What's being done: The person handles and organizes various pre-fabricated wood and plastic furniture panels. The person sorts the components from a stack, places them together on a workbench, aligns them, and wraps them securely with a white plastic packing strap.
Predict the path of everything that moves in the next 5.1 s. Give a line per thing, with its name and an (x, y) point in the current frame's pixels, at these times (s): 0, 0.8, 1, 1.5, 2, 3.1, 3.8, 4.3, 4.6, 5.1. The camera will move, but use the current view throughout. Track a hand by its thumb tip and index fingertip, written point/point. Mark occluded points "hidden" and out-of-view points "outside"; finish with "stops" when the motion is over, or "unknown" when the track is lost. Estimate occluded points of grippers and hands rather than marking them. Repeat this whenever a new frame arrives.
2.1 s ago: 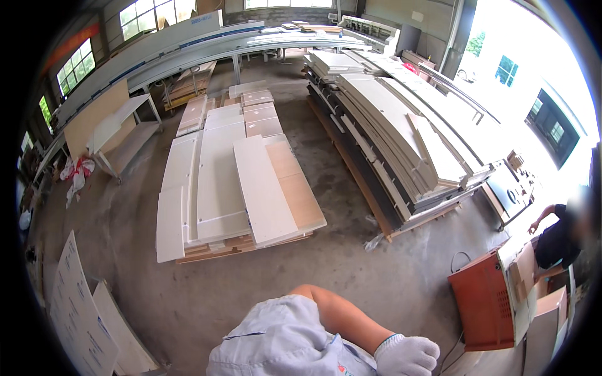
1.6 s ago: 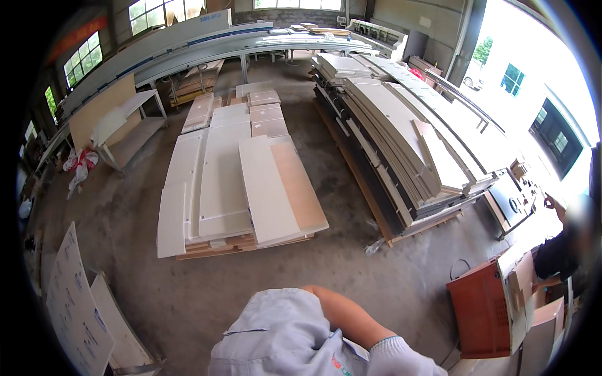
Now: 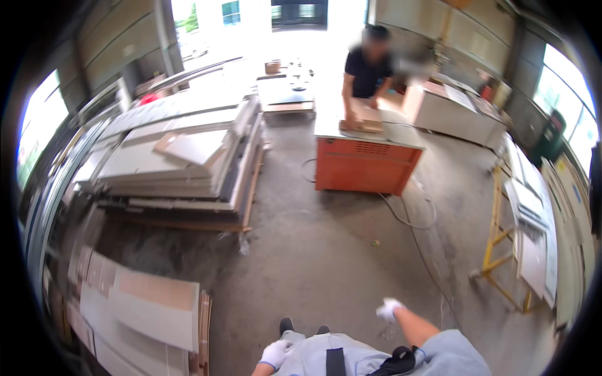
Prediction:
left hand: (294, 348)/(292, 345) (142, 291)/(135, 289) (99, 321)/(91, 321) (112, 294)/(108, 292) (196, 305)/(191, 297) (255, 332)/(256, 330) (280, 334)/(281, 335) (274, 329)/(273, 327) (276, 342)/(272, 341) (281, 374)/(281, 375)
right hand: (378, 310)/(382, 312) (317, 304)/(309, 283) (341, 306)/(342, 296) (344, 334)/(350, 326) (342, 251)/(330, 257) (374, 334)/(375, 339) (370, 329)/(373, 332) (364, 346)/(366, 344) (370, 342)/(373, 341) (336, 305)/(338, 300)

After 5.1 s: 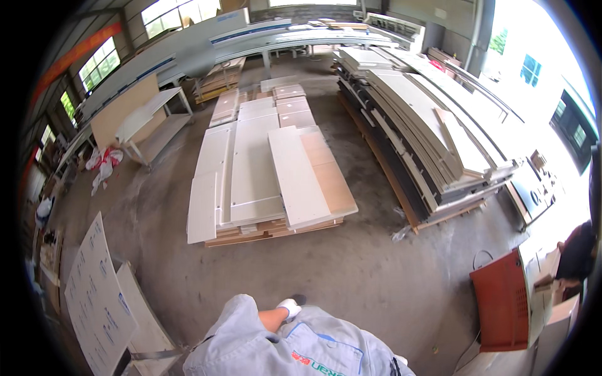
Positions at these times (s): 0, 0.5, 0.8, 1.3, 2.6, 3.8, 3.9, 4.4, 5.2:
left hand: (299, 310)/(296, 309) (286, 287)/(284, 288) (286, 276)/(284, 277) (290, 290)/(288, 291) (334, 250)/(329, 256) (333, 143)/(333, 146) (328, 130)/(328, 132) (304, 79)/(305, 81) (307, 87)/(309, 89)
right hand: (384, 336)/(387, 336) (375, 304)/(378, 305) (372, 311)/(375, 312) (371, 321)/(373, 322) (412, 179)/(415, 181) (332, 66)/(332, 68) (325, 64)/(325, 67) (302, 60)/(302, 63) (291, 84)/(292, 87)

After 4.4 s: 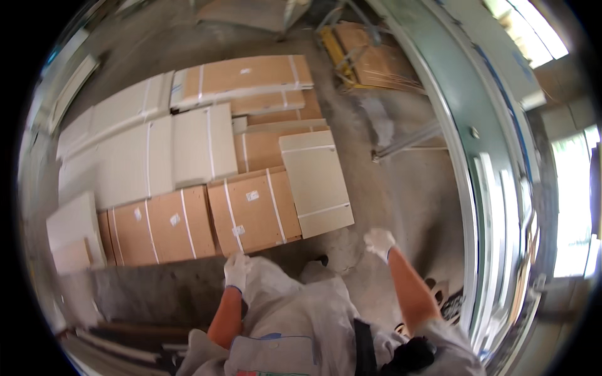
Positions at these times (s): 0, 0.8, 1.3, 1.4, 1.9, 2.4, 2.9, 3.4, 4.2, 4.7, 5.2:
small strapped cream panel bundle: (316, 182) (311, 183) (316, 151) (311, 147) (278, 126) (277, 122) stops
small strapped brown panel bundle: (254, 211) (254, 211) (254, 211) (254, 211) (254, 211) (254, 211) (254, 210) (288, 212) (285, 203) (278, 212) (268, 215)
left hand: (244, 251)/(247, 251) (318, 239)/(319, 242) (343, 196)/(326, 207) (347, 183)/(333, 197) (304, 136)/(294, 148) (274, 144)/(273, 149) (269, 248)/(272, 252) (305, 248)/(306, 253) (308, 233)/(307, 238) (277, 245)/(276, 250) (249, 244)/(249, 250)
right hand: (368, 235)/(366, 234) (342, 197)/(342, 200) (347, 156)/(348, 158) (342, 143)/(344, 144) (311, 103)/(311, 92) (315, 115)/(321, 116) (283, 186)/(276, 169) (329, 188)/(327, 171) (330, 176)/(323, 157) (331, 213)/(333, 202) (317, 230)/(326, 222)

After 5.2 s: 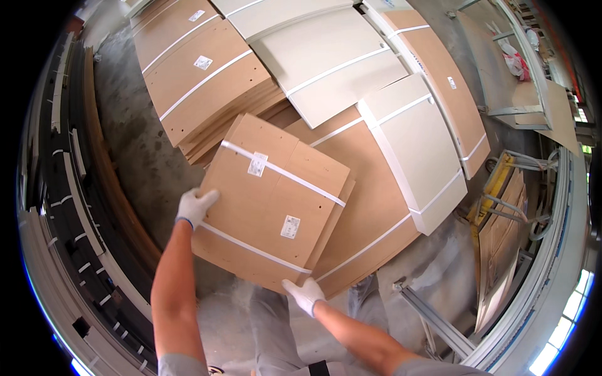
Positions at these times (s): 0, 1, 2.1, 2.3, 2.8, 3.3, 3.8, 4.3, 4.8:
small strapped brown panel bundle: (273, 204) (255, 176) (262, 207) (258, 177) (265, 176) stops
left hand: (216, 190)/(209, 191) (210, 202)/(214, 201) (225, 225)/(223, 223) (219, 196)/(212, 195) (249, 252)/(231, 237) (236, 358)/(233, 356) unknown
right hand: (284, 281)/(300, 282) (325, 212)/(353, 186) (335, 217)/(356, 213) (333, 195)/(351, 193) (350, 269)/(370, 248) (368, 352)/(375, 333) outside/(415, 367) unknown

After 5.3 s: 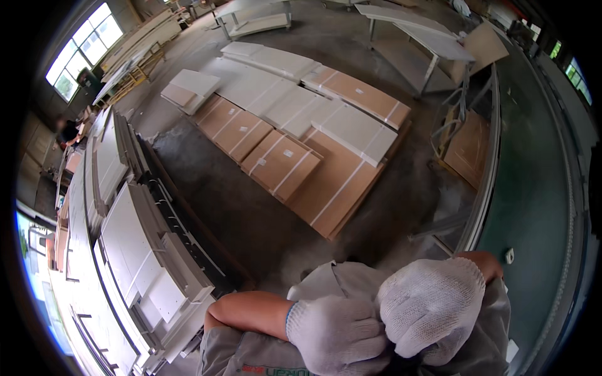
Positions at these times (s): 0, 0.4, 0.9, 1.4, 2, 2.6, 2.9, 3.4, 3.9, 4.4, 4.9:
small strapped cream panel bundle: (356, 132) (356, 132) (356, 132) (356, 132) (356, 132) (356, 132) (356, 132) (356, 132) (356, 132) (354, 134) (353, 145)
left hand: (381, 363)/(381, 357) (389, 359)/(393, 357) (457, 326)/(465, 324) (456, 309)/(464, 304) (324, 229)/(324, 216) (350, 185)/(348, 187) (384, 175)/(380, 179) (351, 204)/(350, 209) (307, 219)/(304, 222) (362, 159)/(357, 165) (354, 174)/(346, 180)
right hand: (421, 359)/(402, 354) (423, 347)/(415, 337) (408, 248)/(404, 245) (387, 238)/(383, 238) (374, 213)/(374, 215) (400, 170)/(401, 174) (419, 168)/(421, 172) (406, 173)/(407, 177) (378, 187)/(382, 186) (377, 135)/(384, 126) (380, 165)/(389, 159)

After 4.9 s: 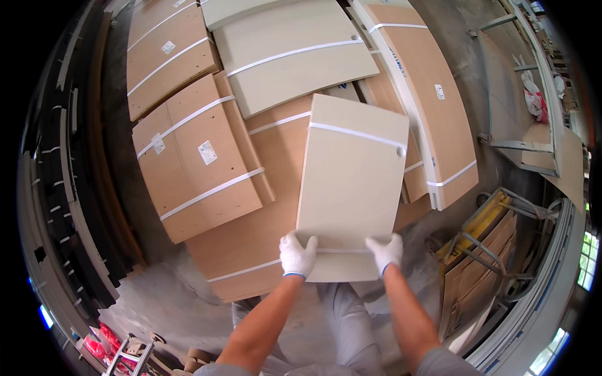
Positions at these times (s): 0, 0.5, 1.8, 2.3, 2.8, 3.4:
small strapped cream panel bundle: (350, 188) (280, 264) (268, 305) (268, 305) (266, 271) (222, 256)
small strapped brown panel bundle: (199, 157) (199, 157) (300, 196) (371, 166) (372, 168) (368, 161)
left hand: (314, 239)/(296, 234) (226, 270)/(218, 269) (246, 242)/(250, 242) (333, 237)/(324, 237) (218, 279)/(212, 276) (211, 297)/(208, 294)
right hand: (368, 241)/(388, 236) (272, 319)/(281, 322) (368, 245)/(370, 232) (441, 212)/(425, 206) (349, 252)/(364, 248) (330, 227)/(348, 221)

